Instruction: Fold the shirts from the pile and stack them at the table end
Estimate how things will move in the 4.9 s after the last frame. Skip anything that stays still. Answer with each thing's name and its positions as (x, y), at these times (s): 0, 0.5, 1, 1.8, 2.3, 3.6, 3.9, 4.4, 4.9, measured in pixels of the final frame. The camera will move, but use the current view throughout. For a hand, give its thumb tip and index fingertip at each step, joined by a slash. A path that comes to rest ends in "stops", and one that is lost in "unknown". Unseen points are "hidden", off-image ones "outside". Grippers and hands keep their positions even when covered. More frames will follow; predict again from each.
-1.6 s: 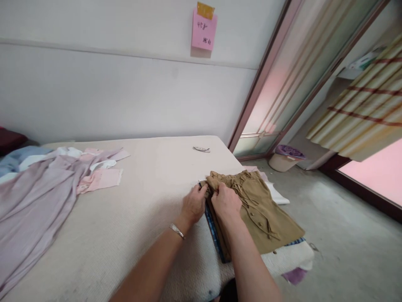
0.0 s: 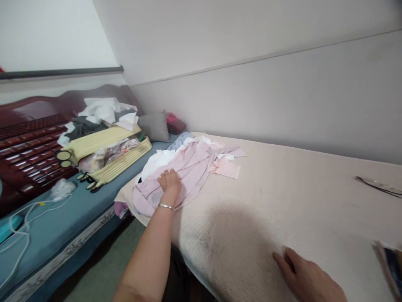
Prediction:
pale pink striped shirt: (179, 174) (179, 175) (189, 175) (194, 179) (195, 179) (208, 182) stops
left hand: (175, 178)/(174, 175) (169, 175)/(169, 173) (200, 179)/(202, 177) (210, 186)/(213, 184) (214, 187)/(214, 186) (219, 187)/(214, 187) stops
right hand: (278, 254)/(289, 273) (277, 253)/(288, 272) (278, 252)/(288, 270) (278, 252)/(288, 271) (278, 252)/(288, 271) (282, 251)/(287, 262) (282, 251)/(287, 262) (282, 252)/(287, 263) (281, 252)/(288, 265)

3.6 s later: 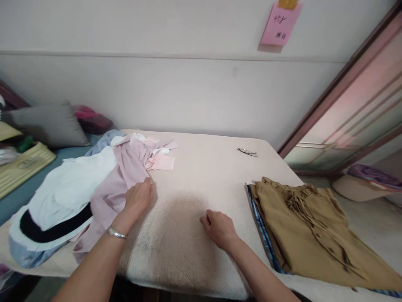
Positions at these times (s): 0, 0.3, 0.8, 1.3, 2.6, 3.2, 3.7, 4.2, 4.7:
pale pink striped shirt: (121, 186) (121, 187) (122, 183) (123, 185) (159, 190) (164, 187) stops
left hand: (151, 185)/(148, 186) (152, 185)/(149, 186) (152, 185)/(149, 186) (152, 186)/(150, 186) (159, 182)/(160, 170) (160, 181)/(159, 184) (157, 190)/(159, 192) (169, 203)/(172, 203) (170, 195)/(173, 197)

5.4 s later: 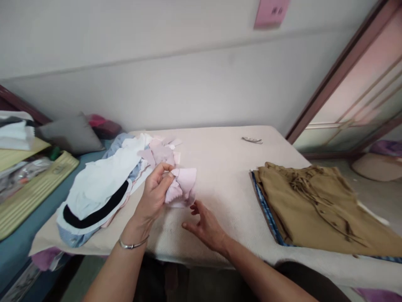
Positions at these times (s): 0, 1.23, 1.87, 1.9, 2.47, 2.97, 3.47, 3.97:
pale pink striped shirt: (175, 178) (196, 234) (200, 228) (200, 228) (197, 233) (198, 235) (194, 234) (190, 233)
left hand: (174, 173)/(173, 170) (159, 188)/(160, 184) (171, 193)/(170, 194) (170, 193)/(170, 195) (167, 196)/(168, 191) (171, 210)/(175, 200) (161, 201)/(168, 197) (166, 188)/(166, 190)
right hand: (185, 223)/(189, 204) (225, 185)/(229, 179) (186, 199)/(185, 191) (187, 200)/(185, 192) (185, 214)/(181, 209) (183, 204)/(181, 200) (191, 198)/(189, 191) (193, 186)/(192, 183)

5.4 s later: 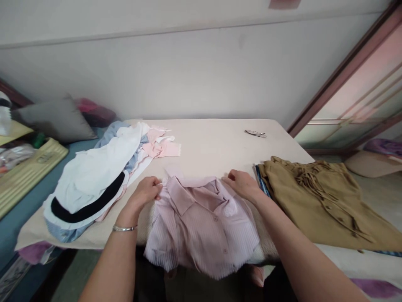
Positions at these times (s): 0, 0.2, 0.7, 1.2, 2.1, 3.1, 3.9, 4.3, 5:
pale pink striped shirt: (202, 225) (202, 224) (200, 224) (200, 224) (181, 220) (183, 222) (187, 221) (192, 235) hidden
left hand: (162, 187)/(160, 188) (162, 186)/(160, 189) (158, 186)/(157, 190) (161, 187)/(157, 193) (144, 173)/(145, 176) (146, 173)/(148, 177) (151, 173)/(151, 176) (154, 186)/(156, 191) unknown
right hand: (225, 178)/(229, 181) (218, 181)/(220, 182) (228, 177)/(227, 174) (218, 189)/(221, 188) (201, 220)/(196, 205) (196, 212)/(199, 206) (213, 188)/(210, 187) (238, 185)/(243, 193) unknown

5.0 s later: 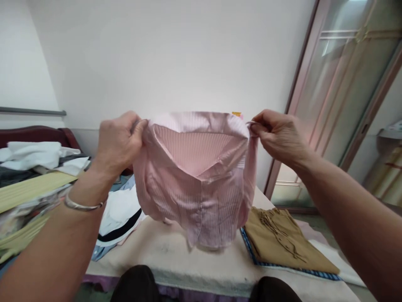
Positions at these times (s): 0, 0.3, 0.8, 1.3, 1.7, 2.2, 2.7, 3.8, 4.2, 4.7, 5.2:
pale pink striped shirt: (198, 178) (201, 206) (201, 171) (199, 206) (198, 204) (200, 204) (200, 208) (200, 203) stops
left hand: (148, 124)/(143, 132) (172, 151)/(170, 155) (173, 168)/(173, 170) (174, 218)/(176, 218) (183, 235)/(187, 232) (184, 223)/(184, 226) (179, 214)/(178, 217) (200, 223)/(200, 228) (198, 224)/(200, 224) (189, 221)/(195, 220) (195, 224)/(197, 221)

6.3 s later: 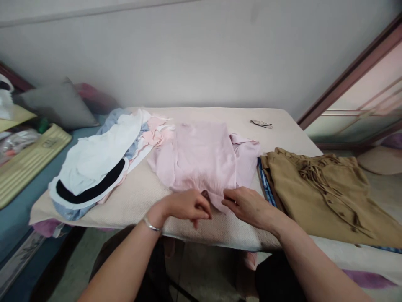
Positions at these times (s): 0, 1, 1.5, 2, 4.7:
pale pink striped shirt: (202, 161) (201, 168) (201, 169) (199, 170) (207, 170)
left hand: (206, 213)/(210, 216) (170, 190)/(163, 192) (141, 155)/(141, 156) unknown
right hand: (225, 198)/(231, 204) (219, 213)/(218, 212) (213, 211)/(217, 210) (213, 210)/(216, 208) unknown

